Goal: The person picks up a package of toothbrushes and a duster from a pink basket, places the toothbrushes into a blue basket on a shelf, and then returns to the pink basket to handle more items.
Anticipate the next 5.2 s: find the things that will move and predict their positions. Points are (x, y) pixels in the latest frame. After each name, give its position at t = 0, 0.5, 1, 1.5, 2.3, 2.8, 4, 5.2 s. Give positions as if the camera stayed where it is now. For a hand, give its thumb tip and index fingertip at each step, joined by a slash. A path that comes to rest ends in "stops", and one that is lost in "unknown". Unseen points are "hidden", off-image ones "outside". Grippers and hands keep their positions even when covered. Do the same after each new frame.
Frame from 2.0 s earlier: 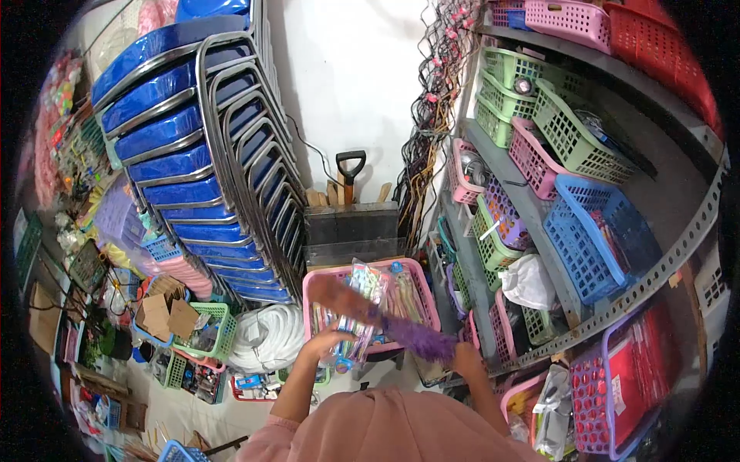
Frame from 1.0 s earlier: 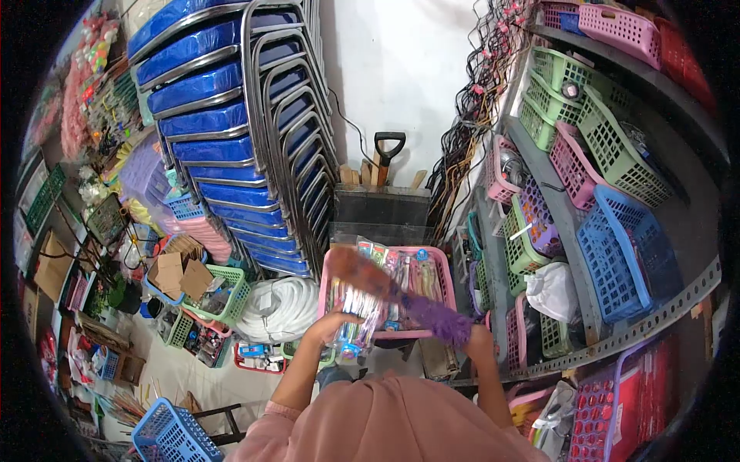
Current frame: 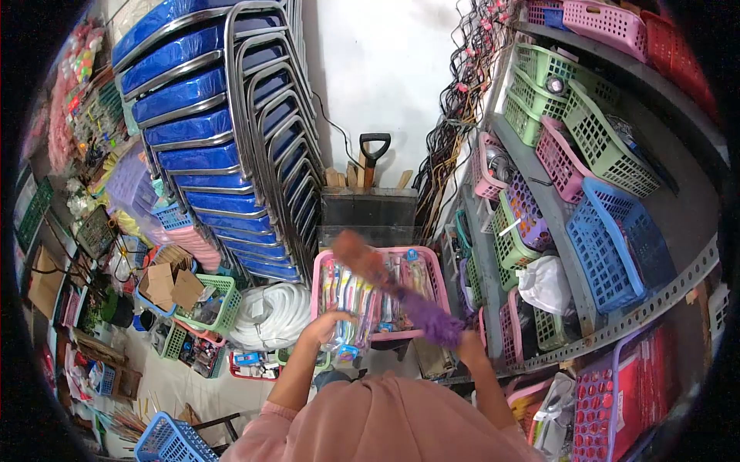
brown and purple feather duster: (401, 295) (404, 298) (399, 311) (390, 333) (378, 318) (408, 297) (405, 308) (418, 300)
clear pack of colorful toothbrushes: (357, 304) (349, 297) (354, 294) (357, 285) (339, 283) (335, 283) (366, 311) (357, 308)
left hand: (351, 320)/(356, 311) (321, 283)/(342, 282) (328, 288)/(346, 285) (336, 286)/(351, 281) (322, 284)/(331, 272) (325, 287)/(336, 281) (363, 317)/(363, 296) (343, 291)/(363, 295)
right hand: (454, 340)/(458, 335) (451, 351)/(456, 347) (451, 350)/(454, 346) (449, 361)/(452, 358) (440, 358)/(443, 352) (451, 347)/(454, 340) (461, 344)/(465, 339) (460, 345)/(463, 339)

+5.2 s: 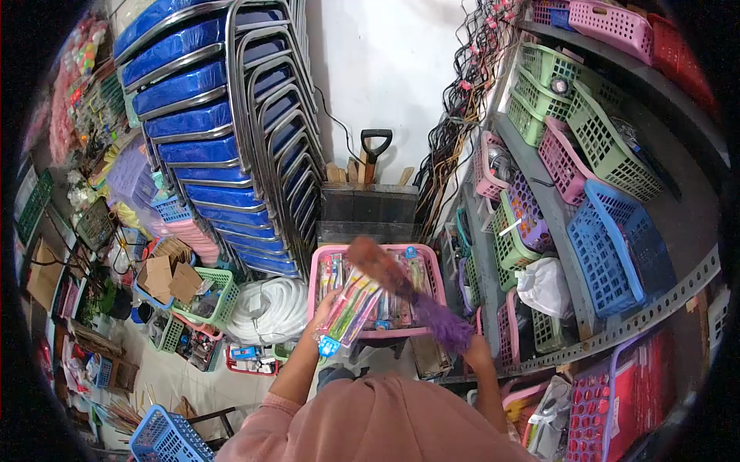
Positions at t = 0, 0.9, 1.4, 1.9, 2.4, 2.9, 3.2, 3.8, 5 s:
brown and purple feather duster: (415, 299) (395, 305) (367, 326) (369, 286) (364, 288) (374, 273) (387, 264) stops
clear pack of colorful toothbrushes: (354, 305) (347, 297) (342, 282) (342, 267) (346, 262) (348, 260) (378, 270) (573, 215) (619, 240)
left hand: (339, 287)/(360, 292) (328, 282)/(351, 281) (323, 267)/(344, 265) (322, 253)/(339, 249) (332, 245)/(346, 243) (337, 243)/(353, 242) (369, 250)/(387, 255) (526, 228)/(541, 225) unknown
right hand: (457, 345)/(460, 339) (447, 355)/(452, 349) (432, 352)/(435, 346) (422, 341)/(425, 335) (419, 346)/(425, 340) (401, 329)/(412, 322) (401, 317)/(410, 313) (575, 240)/(592, 235) (629, 247)/(633, 250)

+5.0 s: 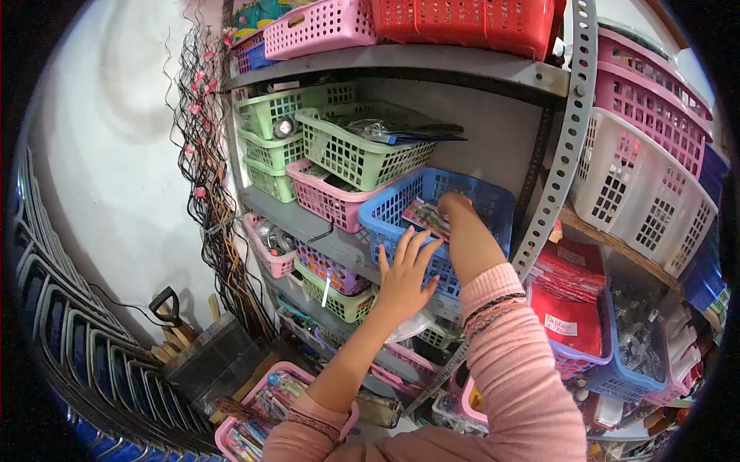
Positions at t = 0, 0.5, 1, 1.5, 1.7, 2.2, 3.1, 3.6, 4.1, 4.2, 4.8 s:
brown and purple feather duster: (257, 417) (257, 417) (257, 417) (257, 417) (257, 417) (269, 428) (310, 402) (289, 407) (278, 446) (276, 424) (290, 409)
clear pack of colorful toothbrushes: (428, 217) (424, 217) (426, 218) (435, 240) (435, 240) hidden hidden hidden hidden hidden hidden
clear pack of colorful toothbrushes: hidden hidden hidden hidden hidden (266, 453) (277, 429) (267, 436) (248, 445) (254, 446) (250, 453)
right hand: (442, 216)/(448, 213) (434, 238)/(444, 229) (427, 215)/(435, 209) (335, 260)/(344, 255) (308, 373)/(313, 367) (333, 449)/(331, 435) (365, 444)/(365, 433) (353, 445)/(351, 434) (354, 440)/(354, 431) (357, 437)/(358, 429) (362, 435)/(366, 429)

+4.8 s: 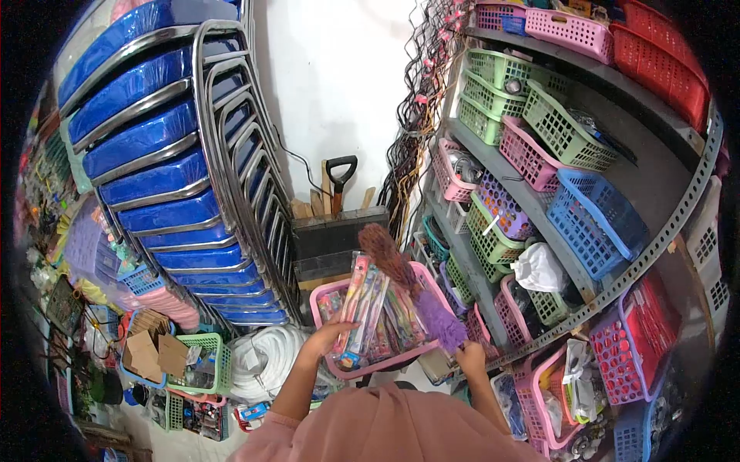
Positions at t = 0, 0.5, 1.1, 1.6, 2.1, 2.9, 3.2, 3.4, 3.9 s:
brown and purple feather duster: (419, 293) (389, 325) (371, 340) (391, 314) (378, 346) (374, 332) (433, 292) (418, 300) (391, 328)
clear pack of colorful toothbrushes: (362, 308) (349, 305) (342, 300) (345, 308) (339, 300) (327, 292) (341, 299) (354, 305) (360, 317)
left hand: (356, 326)/(359, 313) (320, 316)/(332, 314) (312, 306)/(320, 295) (308, 302)/(323, 291) (305, 300)/(313, 292) (311, 297)/(319, 299) (335, 302)/(344, 299) (353, 309)/(358, 305) (362, 328)/(361, 312)
right hand: (455, 350)/(460, 347) (446, 357)/(451, 355) (434, 360)/(437, 353) (439, 364)/(443, 360) (441, 367)/(444, 361) (436, 367)/(437, 361) (450, 359)/(450, 358) (455, 356)/(456, 353) (452, 362)/(457, 357)

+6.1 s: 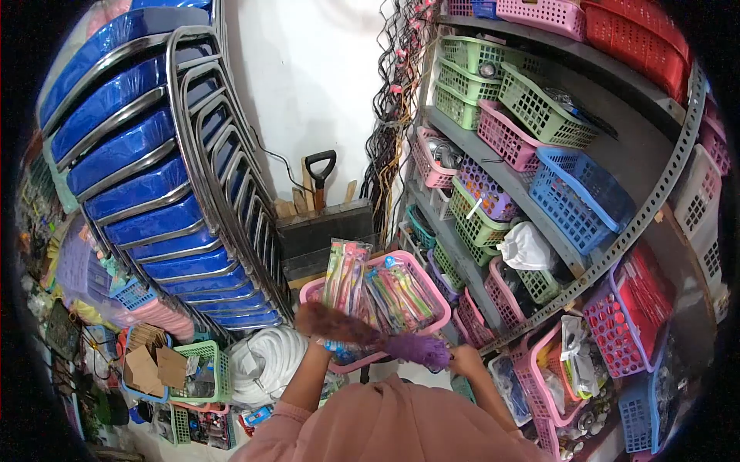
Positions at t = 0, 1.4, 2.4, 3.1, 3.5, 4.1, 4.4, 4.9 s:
brown and purple feather duster: (382, 342) (389, 279) (369, 289) (369, 289) (369, 289) (369, 289) (369, 289) (370, 296)
clear pack of colorful toothbrushes: (343, 293) (332, 298) (484, 238) (577, 172) (575, 182) (566, 184) hidden hidden
left hand: (329, 301)/(327, 296) (313, 290)/(330, 280) (456, 263)/(468, 260) (588, 222)/(594, 189) (578, 224)/(592, 191) (534, 249)/(543, 215) (427, 286)/(430, 266) (336, 326)/(330, 315)
right hand: (445, 361)/(448, 357) (425, 330)/(433, 327) (496, 271)/(498, 256) (589, 187)/(595, 183) (587, 182)/(589, 180) (570, 173)/(574, 173) (450, 290)/(452, 285) (405, 338)/(420, 327)

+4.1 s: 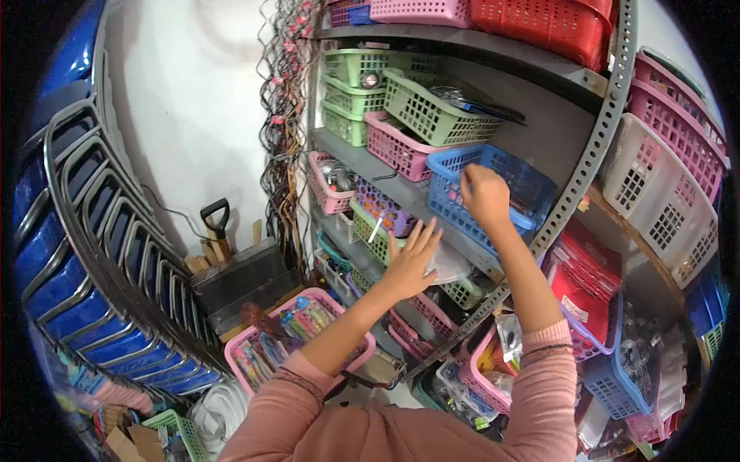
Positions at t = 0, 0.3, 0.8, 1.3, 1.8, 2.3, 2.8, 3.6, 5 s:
brown and purple feather duster: (287, 340) (287, 340) (290, 342) (290, 341) (294, 340) (329, 305) (303, 346) (308, 334) (295, 384)
clear pack of colorful toothbrushes: hidden hidden (256, 373) (266, 379) (274, 367) (262, 359) (268, 366) (266, 366) (245, 339)
left hand: (436, 271)/(440, 234) (331, 331)/(329, 311) (263, 381)/(255, 371) (264, 379)/(270, 367) (257, 371)/(259, 358) (249, 360)/(254, 356) (263, 376)/(260, 361) (255, 372)/(263, 373) (213, 346)/(236, 339)
right hand: (464, 181)/(469, 179) (355, 331)/(357, 325) (334, 377)/(346, 362) (335, 376)/(345, 362) (337, 371)/(345, 361) (355, 364)/(359, 365) (365, 369)/(365, 354) (373, 372)/(375, 362) (366, 386)/(370, 378)

